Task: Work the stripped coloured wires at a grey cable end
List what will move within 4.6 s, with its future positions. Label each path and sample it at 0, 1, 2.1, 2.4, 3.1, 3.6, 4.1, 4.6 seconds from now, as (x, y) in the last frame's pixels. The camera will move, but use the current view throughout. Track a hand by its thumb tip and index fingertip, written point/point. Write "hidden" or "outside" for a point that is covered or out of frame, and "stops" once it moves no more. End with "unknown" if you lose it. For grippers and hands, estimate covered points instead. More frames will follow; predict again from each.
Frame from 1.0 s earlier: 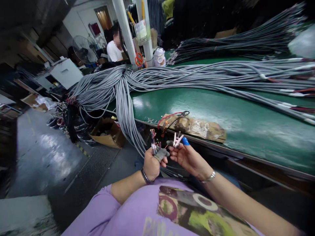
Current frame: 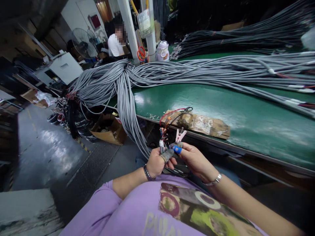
grey cable with stripped coloured wires: (162, 144) (161, 143) (167, 141) (161, 145) (164, 152) (151, 144) (159, 152) (159, 151)
grey cable with stripped coloured wires: hidden hidden hidden hidden (167, 151) (175, 150) (171, 154) (170, 152)
left hand: (173, 149)/(174, 158) (172, 146)/(171, 154) (179, 145)/(178, 153) (172, 149)/(174, 157) (176, 158)/(180, 166) (166, 151)/(169, 152) (176, 160)/(172, 156) (173, 153)/(172, 158)
right hand: (172, 148)/(173, 151) (179, 149)/(177, 151) (189, 128)/(177, 137) (187, 135)/(179, 140) (171, 155)/(166, 151) (175, 155)/(170, 152) (168, 163)/(169, 167) (176, 154)/(176, 157)

